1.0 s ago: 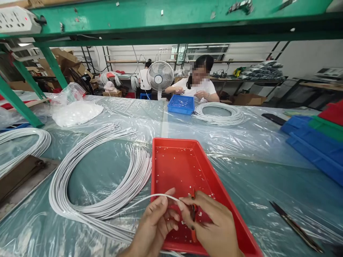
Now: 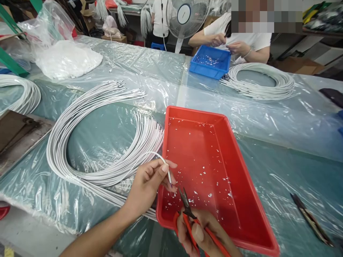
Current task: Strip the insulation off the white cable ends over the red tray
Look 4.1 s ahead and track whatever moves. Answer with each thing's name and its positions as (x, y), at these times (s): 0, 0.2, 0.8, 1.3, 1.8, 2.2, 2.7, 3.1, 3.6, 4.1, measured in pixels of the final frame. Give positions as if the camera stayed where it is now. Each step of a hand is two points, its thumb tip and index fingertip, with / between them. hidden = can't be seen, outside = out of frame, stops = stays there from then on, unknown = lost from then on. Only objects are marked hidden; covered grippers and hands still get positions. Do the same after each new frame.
red-handled scissors: (189, 216) (189, 218) (189, 219) (189, 220) (198, 218) (206, 210) (201, 210) (196, 209) (210, 225) (240, 225)
single white cable: (161, 157) (162, 158) (162, 158) (162, 159) (163, 164) (162, 176) (162, 187) (162, 192) (164, 172) (179, 197)
left hand: (169, 165)/(178, 167) (171, 166)/(181, 167) (172, 167)/(182, 168) (171, 167)/(183, 171) (176, 174)/(184, 181) (175, 187)/(184, 189) (177, 195)/(187, 195) (179, 195)/(189, 197) (178, 178)/(181, 190) (181, 210)/(183, 203)
right hand: (191, 224)/(182, 240) (190, 219)/(186, 246) unknown

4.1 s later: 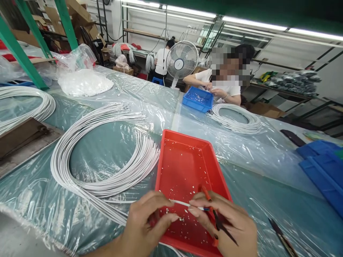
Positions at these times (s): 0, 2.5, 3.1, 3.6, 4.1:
red-handled scissors: (215, 218) hidden hidden (178, 225) (192, 221)
single white cable: (174, 201) (163, 172) (162, 172) (160, 172) (162, 180)
left hand: (176, 213)/(177, 208) (169, 179)/(176, 186) (169, 179)/(175, 188) (165, 178)/(170, 186) (170, 186)/(173, 195)

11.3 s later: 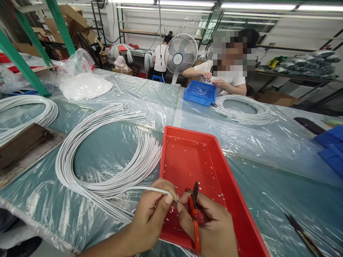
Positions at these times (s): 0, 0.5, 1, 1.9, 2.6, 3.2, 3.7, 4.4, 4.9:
red-handled scissors: (194, 212) (198, 217) (204, 223) (216, 199) (211, 242) (197, 224) (196, 221) (196, 218) (189, 219)
single white cable: (161, 191) (160, 188) (163, 180) (176, 194) (169, 186) (163, 181) (159, 176) (161, 177) (162, 178)
left hand: (170, 195)/(180, 205) (169, 193)/(178, 198) (173, 187)/(178, 194) (181, 217)/(189, 227) (180, 194)/(186, 209) (172, 188)/(181, 201) (166, 185)/(172, 199) (169, 187)/(169, 203) (170, 188)/(172, 197)
right hand: (180, 205)/(181, 208) (185, 207)/(186, 212) (186, 211)/(186, 208) (196, 191)/(195, 191) (200, 229)/(191, 223) (180, 215)/(178, 218) unknown

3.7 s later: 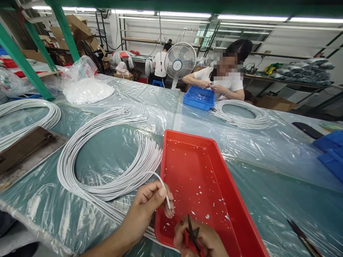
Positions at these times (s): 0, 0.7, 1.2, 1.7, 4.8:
red-handled scissors: (197, 224) (196, 221) (190, 222) (190, 218) (207, 216)
single white cable: (160, 179) (162, 180) (163, 181) (161, 183) (161, 188)
left hand: (167, 188)/(172, 202) (170, 190)/(170, 205) (171, 190)/(173, 200) (168, 190)/(170, 201) (172, 194)/(173, 204)

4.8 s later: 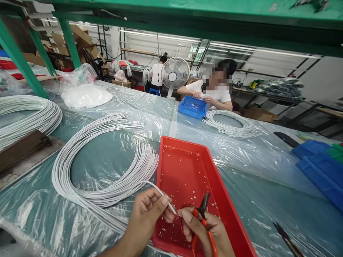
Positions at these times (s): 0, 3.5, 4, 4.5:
red-handled scissors: (201, 216) hidden hidden (191, 220)
single white cable: (160, 191) (153, 184) (154, 182) (154, 200)
left hand: (170, 196)/(170, 206) (162, 192)/(164, 204) (162, 189)/(166, 201) (163, 208)/(169, 211)

